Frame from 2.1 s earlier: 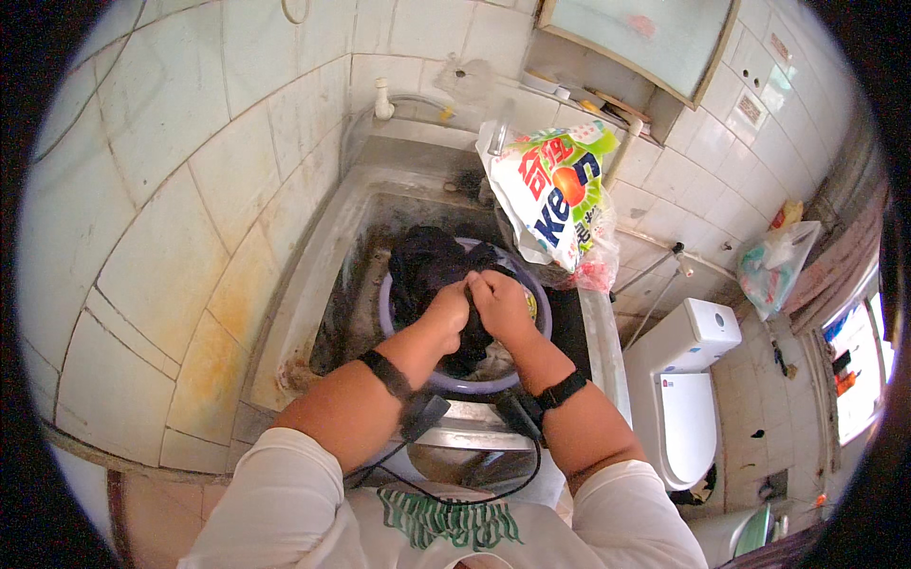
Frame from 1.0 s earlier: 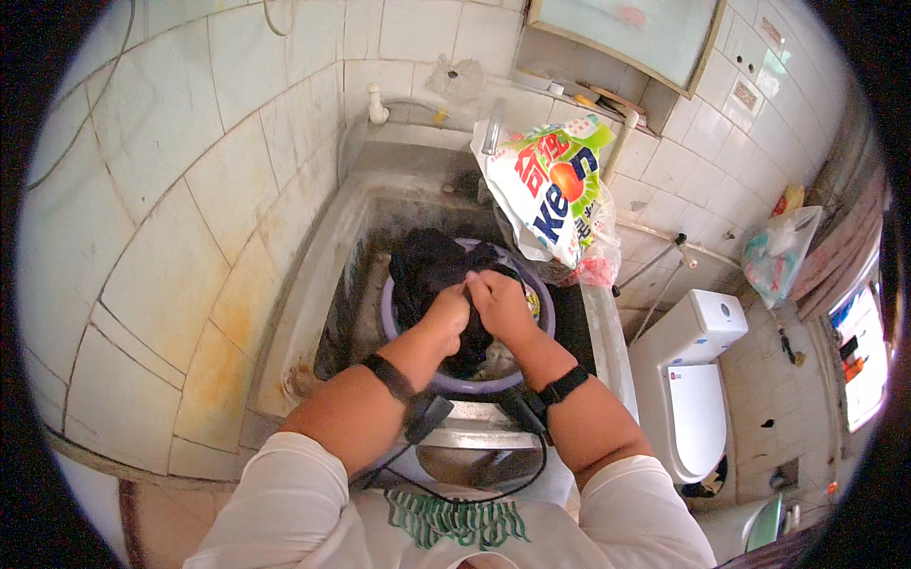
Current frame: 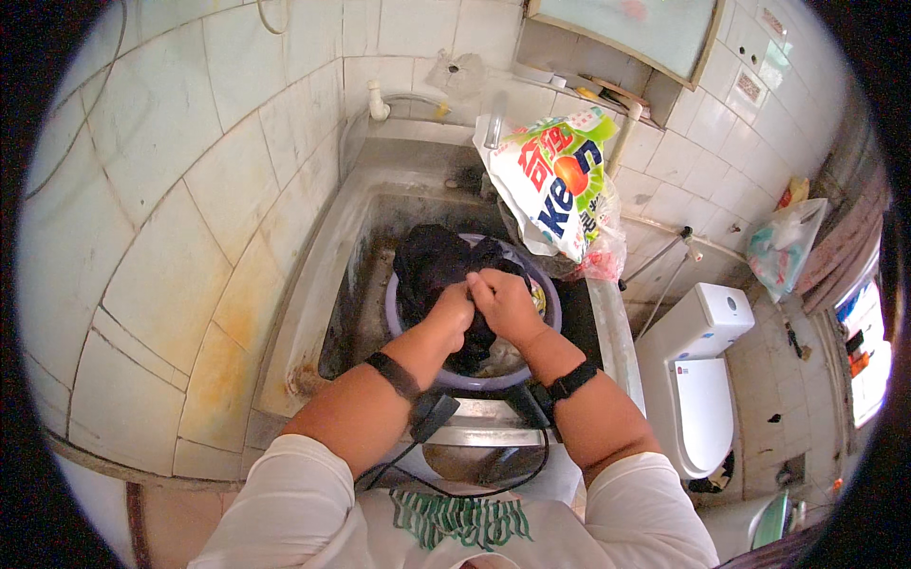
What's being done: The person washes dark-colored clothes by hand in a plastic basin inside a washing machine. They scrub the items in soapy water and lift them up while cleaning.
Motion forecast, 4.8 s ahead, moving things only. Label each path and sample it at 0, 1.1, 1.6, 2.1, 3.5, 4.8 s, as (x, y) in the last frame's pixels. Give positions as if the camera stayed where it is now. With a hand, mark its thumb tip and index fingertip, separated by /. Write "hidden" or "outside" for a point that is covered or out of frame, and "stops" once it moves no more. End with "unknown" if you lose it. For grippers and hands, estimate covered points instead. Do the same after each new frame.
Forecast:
black garment: (448, 276) (472, 289) (466, 293) (462, 289) (468, 292) (463, 273)
left hand: (481, 278)/(494, 290) (468, 339)/(456, 319) (464, 308)/(451, 294) (459, 335)/(459, 328) (464, 265)/(467, 255) (483, 278)/(502, 285)
right hand: (474, 279)/(481, 290) (530, 260)/(533, 249) (492, 320)/(494, 309) (484, 354)/(476, 349) (487, 317)/(486, 300) (486, 268)/(495, 278)

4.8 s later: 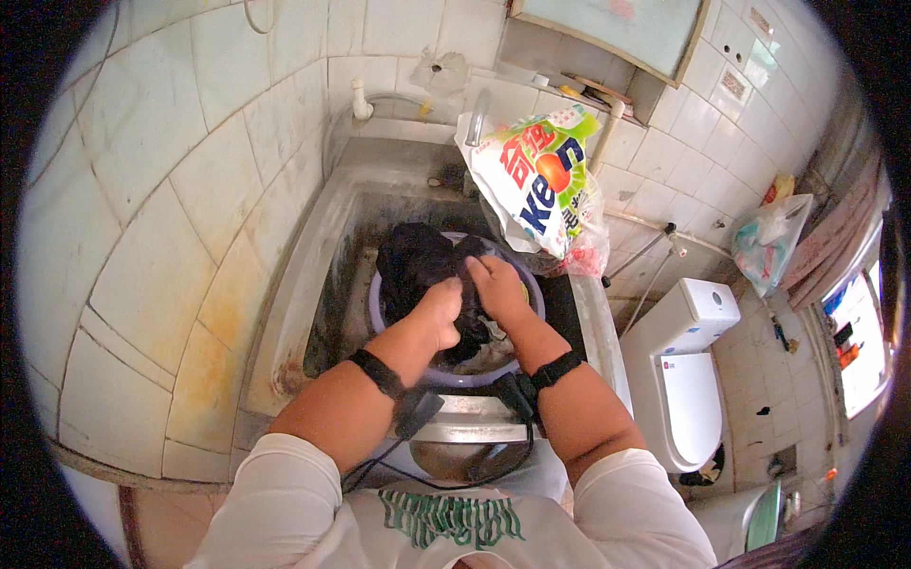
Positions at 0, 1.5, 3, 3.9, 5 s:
black garment: (441, 270) (433, 272) (437, 268) (439, 269) (444, 293)
left hand: (461, 274)/(481, 281) (464, 278)/(479, 286) (459, 271)/(474, 281) (460, 276)/(474, 287) (447, 272)/(426, 271)

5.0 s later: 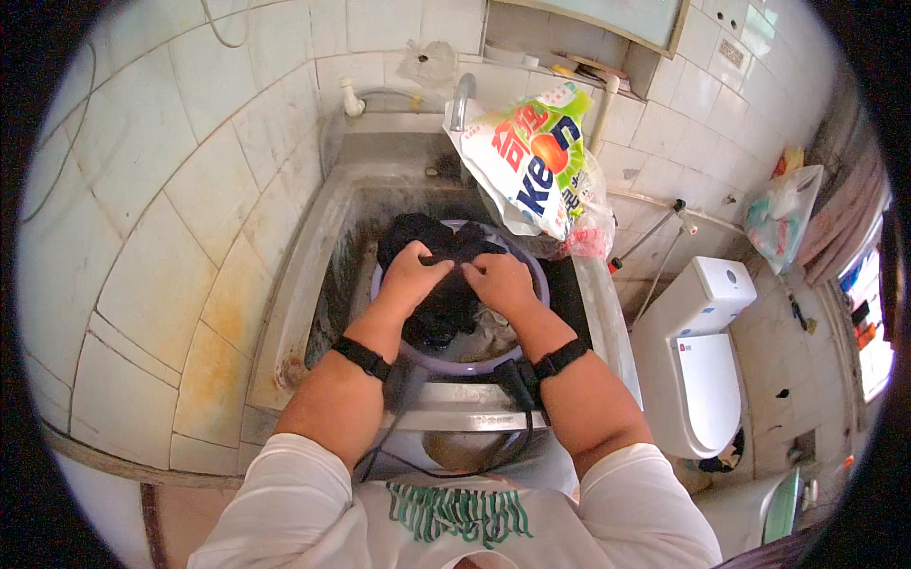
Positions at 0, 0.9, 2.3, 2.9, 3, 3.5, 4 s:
black garment: (447, 282) (446, 267) (435, 261) stops
left hand: (448, 261)/(428, 261) (462, 343)/(457, 327) (432, 252)/(451, 258) (458, 258)/(477, 268) (460, 262)/(478, 274) (451, 258)/(471, 267) (456, 262)/(467, 274)
right hand: (465, 267)/(476, 273) (474, 342)/(478, 341) (438, 261)/(453, 262) (452, 259)/(466, 266) (466, 249)/(480, 260) (448, 259)/(460, 264) (439, 271)/(446, 273)

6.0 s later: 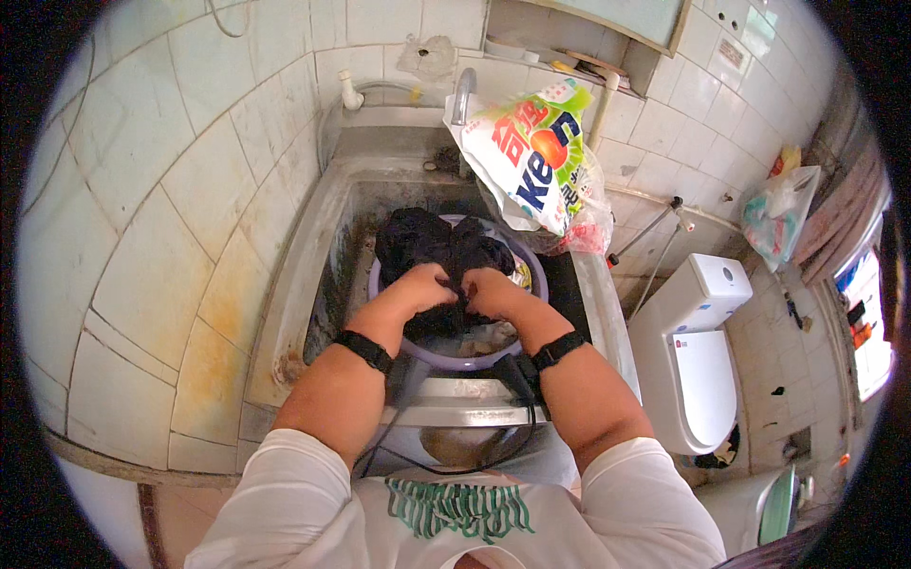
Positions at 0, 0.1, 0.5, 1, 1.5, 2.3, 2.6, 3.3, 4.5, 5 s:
left hand: (447, 278)/(443, 270) (453, 298)/(447, 283) (444, 342)/(452, 324) (447, 315)/(450, 309) (401, 242)/(407, 228) (441, 249)/(456, 255) (443, 247)/(454, 254) (452, 253)/(470, 263) (456, 319)/(433, 306) (435, 250)/(436, 225)
right hand: (465, 301)/(466, 290) (467, 310)/(463, 297) (471, 352)/(467, 344) (475, 339)/(470, 324) (459, 289)/(458, 277) (443, 262)/(459, 265) (454, 252)/(466, 259) (445, 254)/(454, 264) (474, 272)/(477, 275) (474, 244)/(459, 259)

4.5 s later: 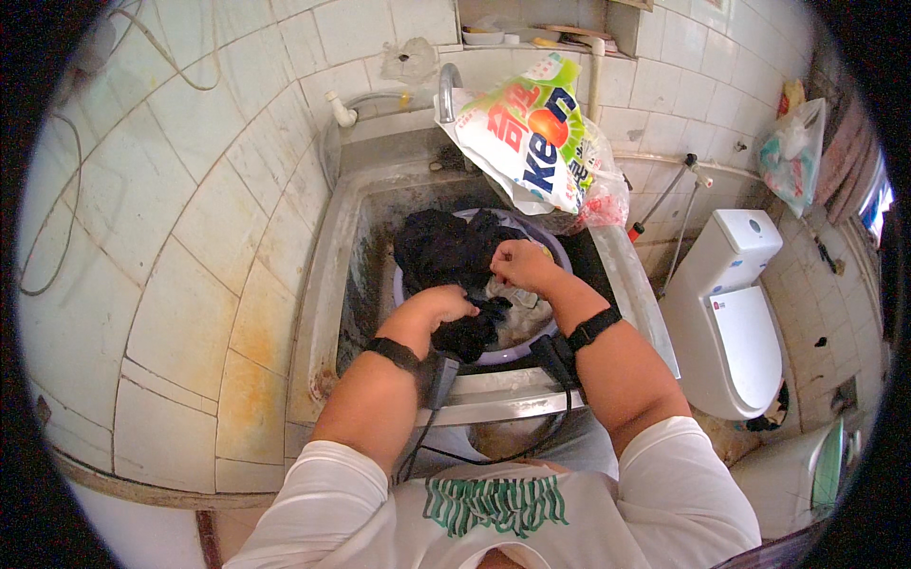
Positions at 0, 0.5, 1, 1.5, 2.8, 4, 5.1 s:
black garment: (454, 265) (463, 268) (458, 267) (467, 265) (454, 258) (478, 268) (465, 276)
left hand: (483, 313)/(460, 303) (450, 250)/(448, 224) (454, 245)/(465, 241) (450, 236)/(456, 239) (470, 247)/(488, 246) (444, 227)/(431, 231) (460, 282)/(458, 261)
right hand: (494, 264)/(499, 267) (488, 237)/(477, 254) (458, 252)/(468, 251) (477, 240)/(483, 247) (475, 237)/(479, 242) (509, 222)/(506, 223) (497, 317)/(491, 289)

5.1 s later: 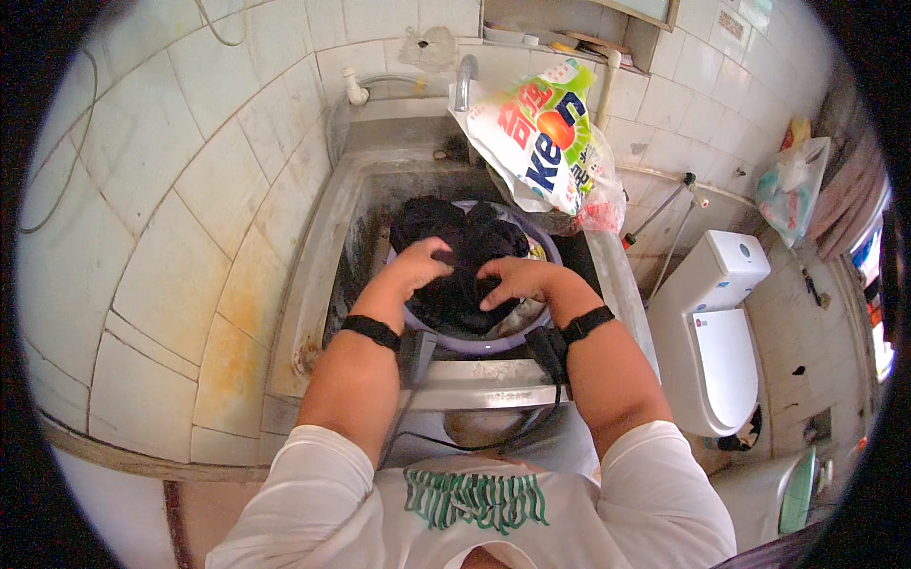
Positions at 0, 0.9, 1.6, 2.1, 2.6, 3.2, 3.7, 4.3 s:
black garment: (458, 265) (457, 250) (459, 253) (453, 244) stops
left hand: (452, 270)/(452, 250) (457, 308)/(458, 299) (437, 218)/(448, 221) (443, 232)/(460, 234) (440, 238)/(471, 236) (460, 242)/(480, 238) (458, 236)/(470, 241) (466, 235)/(482, 239)
right hand: (486, 308)/(482, 281) (495, 330)/(496, 321) (487, 221)/(483, 203) (441, 250)/(454, 235) (444, 256)/(460, 251) (447, 251)/(464, 253) (469, 236)/(480, 240) (462, 241)/(471, 241)

